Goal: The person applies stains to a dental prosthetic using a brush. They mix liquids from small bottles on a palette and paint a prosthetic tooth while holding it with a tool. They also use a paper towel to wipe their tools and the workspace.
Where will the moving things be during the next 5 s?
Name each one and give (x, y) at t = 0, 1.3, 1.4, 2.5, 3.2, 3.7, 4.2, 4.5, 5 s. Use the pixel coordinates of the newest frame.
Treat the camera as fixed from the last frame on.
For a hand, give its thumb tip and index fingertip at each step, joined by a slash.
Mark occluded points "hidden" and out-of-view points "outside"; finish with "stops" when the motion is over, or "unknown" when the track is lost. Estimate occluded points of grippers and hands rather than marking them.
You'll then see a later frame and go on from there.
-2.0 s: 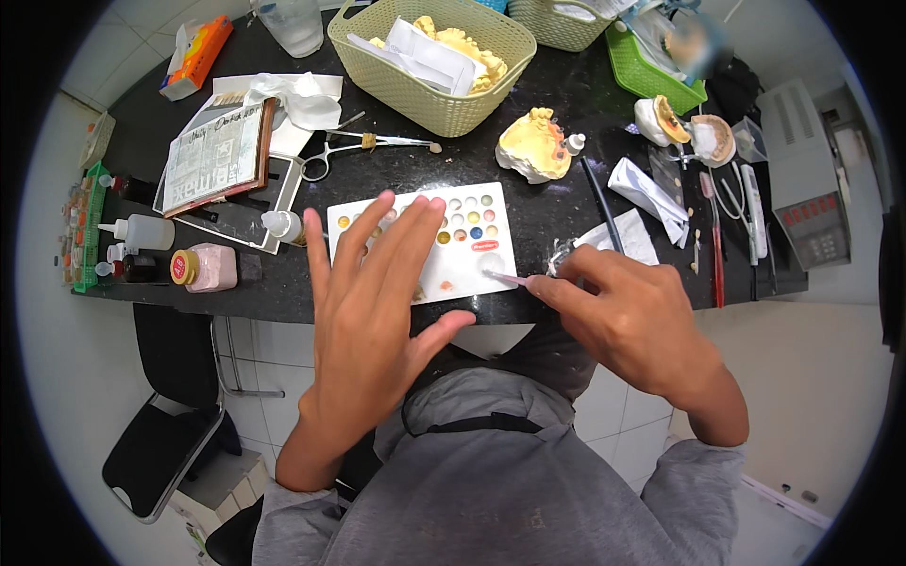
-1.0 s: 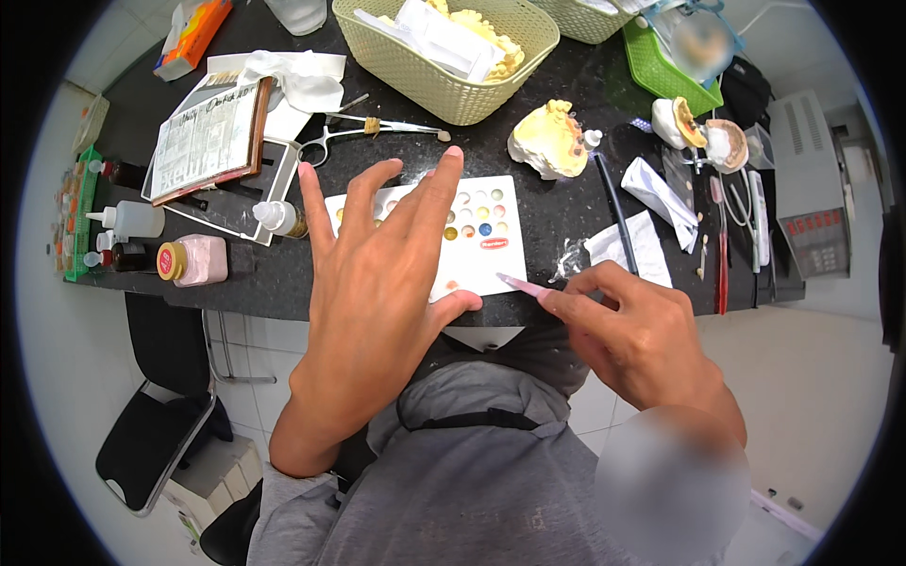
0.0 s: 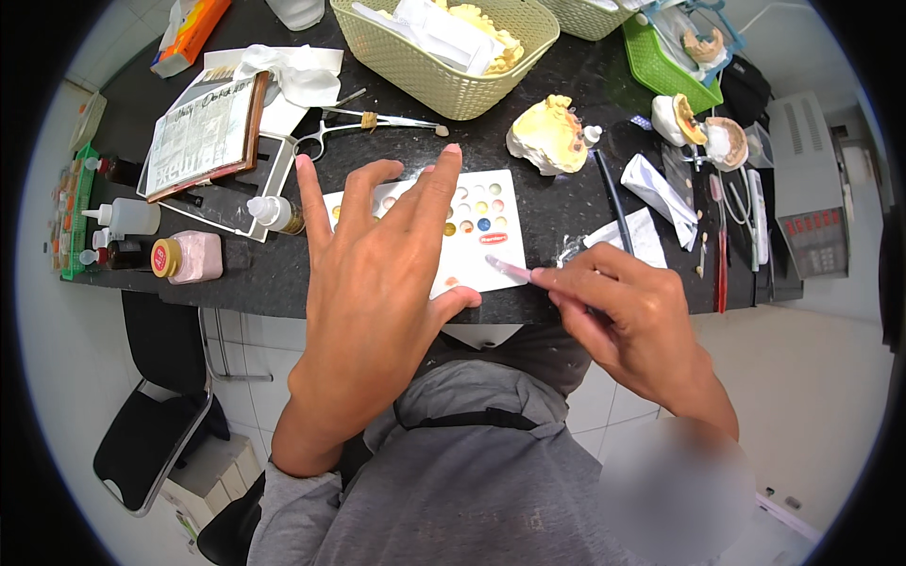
pink-lilac plastic mixing spatula: (524, 275) (538, 266) (532, 282) (649, 262) (661, 213) (485, 377) (503, 307) (548, 441) (574, 390)
small white flip-top powder bottle: (102, 239) (102, 239) (102, 239) (102, 239) (122, 234) (221, 372) (455, 391) (460, 388) (454, 377)
left hand: (474, 298)/(461, 143) (462, 294)/(447, 157) (462, 294)/(447, 157) (492, 316)/(484, 179) (130, 234)/(112, 234) (253, 389)/(210, 337) (458, 407)/(457, 358) (468, 401)/(456, 355) (461, 384)/(506, 392)
right hand: (567, 302)/(547, 276) (577, 310)/(548, 278) (581, 310)/(548, 280) (665, 276)/(651, 243) (697, 256)/(679, 225) (427, 417)/(426, 335) (500, 336)/(499, 306) (506, 425)/(504, 393) (546, 408)/(547, 380)

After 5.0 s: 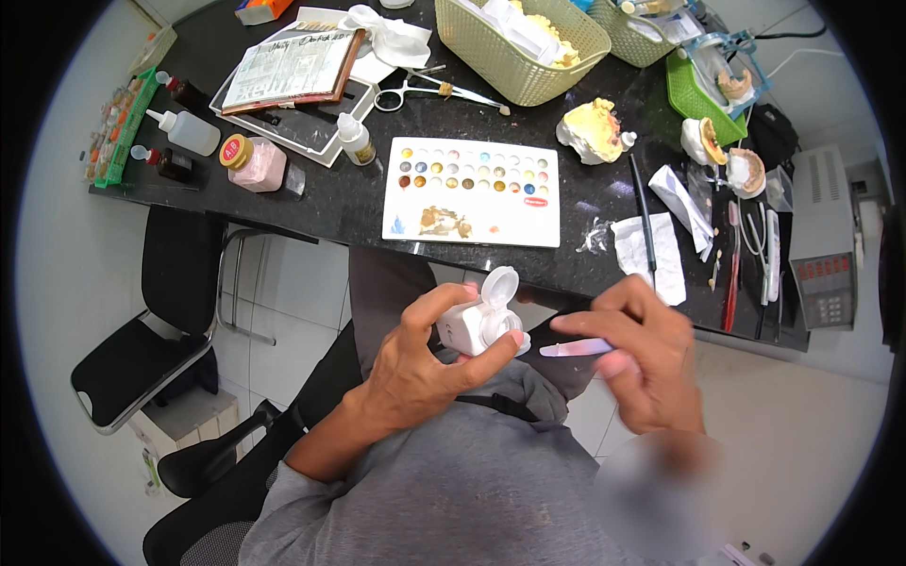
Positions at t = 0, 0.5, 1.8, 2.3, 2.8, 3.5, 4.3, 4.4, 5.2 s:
pink-lilac plastic mixing spatula: (592, 347) (544, 340) (575, 244) (578, 237) (575, 241) (570, 250) (572, 242) (571, 246) (572, 238)
small white flip-top powder bottle: (477, 327) (486, 346) (358, 298) (252, 272) (154, 235) (138, 163) (146, 145) stops
left hand: (478, 346)/(526, 344) (475, 354)/(538, 364) (373, 320)/(332, 278) (264, 284)/(187, 261) (147, 234)/(128, 228) (148, 169)/(134, 163) (302, 277)/(272, 249) (429, 283)/(387, 217) (489, 262)/(524, 117)
right hand: (562, 363)/(568, 331) (567, 349)/(575, 334) (607, 277)/(590, 242) (609, 278)/(591, 241) (608, 271)/(588, 241) (602, 280)/(584, 245) (606, 277)/(581, 241) stops

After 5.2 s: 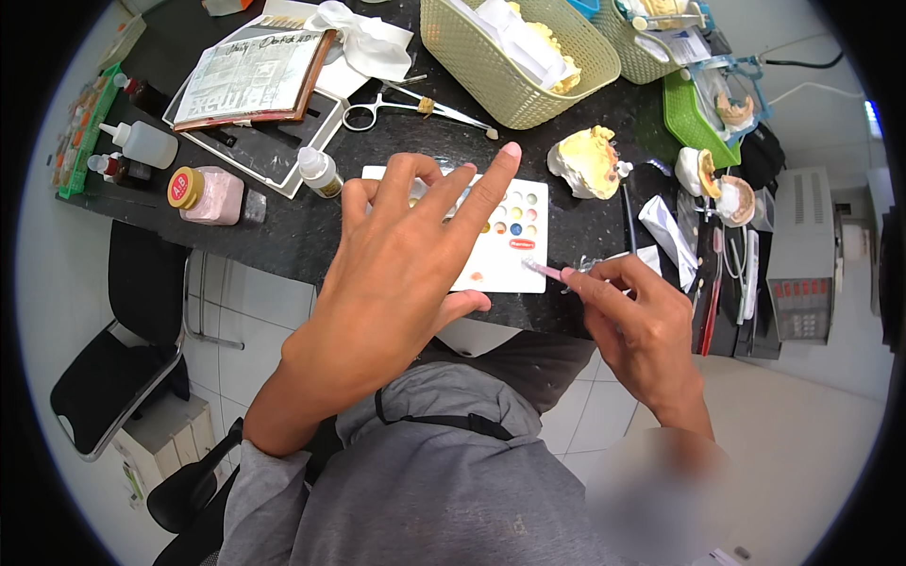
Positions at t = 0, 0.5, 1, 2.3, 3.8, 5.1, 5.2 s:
left hand: (468, 302)/(517, 150) (471, 301)/(514, 141) (474, 296)/(513, 148) (474, 294)/(505, 156) (477, 296)/(503, 166) stops

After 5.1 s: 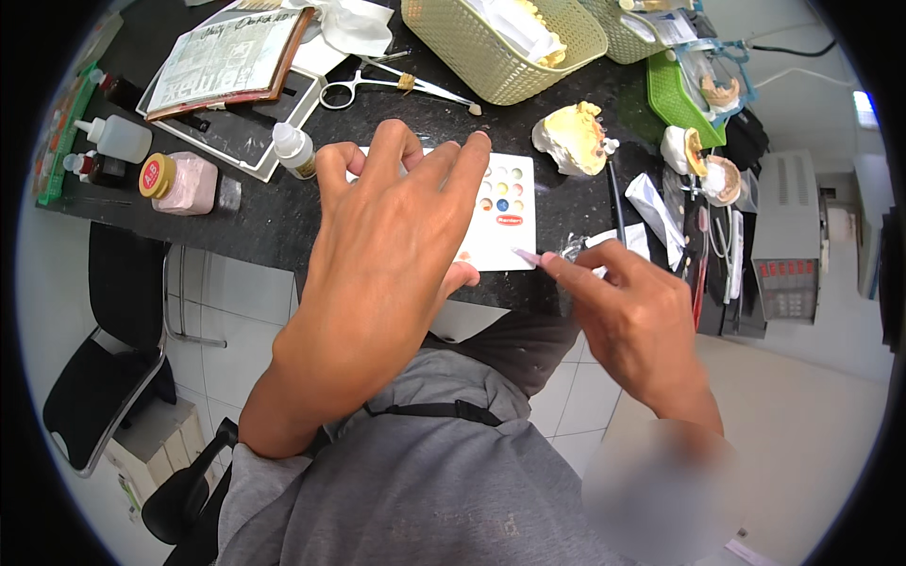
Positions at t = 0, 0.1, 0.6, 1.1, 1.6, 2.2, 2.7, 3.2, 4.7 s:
left hand: (457, 273)/(481, 142) (457, 273)/(482, 141) (460, 275)/(489, 144) (462, 275)/(491, 146) (459, 272)/(488, 152) (465, 275)/(486, 155) (463, 278)/(482, 159) (463, 277)/(482, 158) (461, 280)/(476, 162)

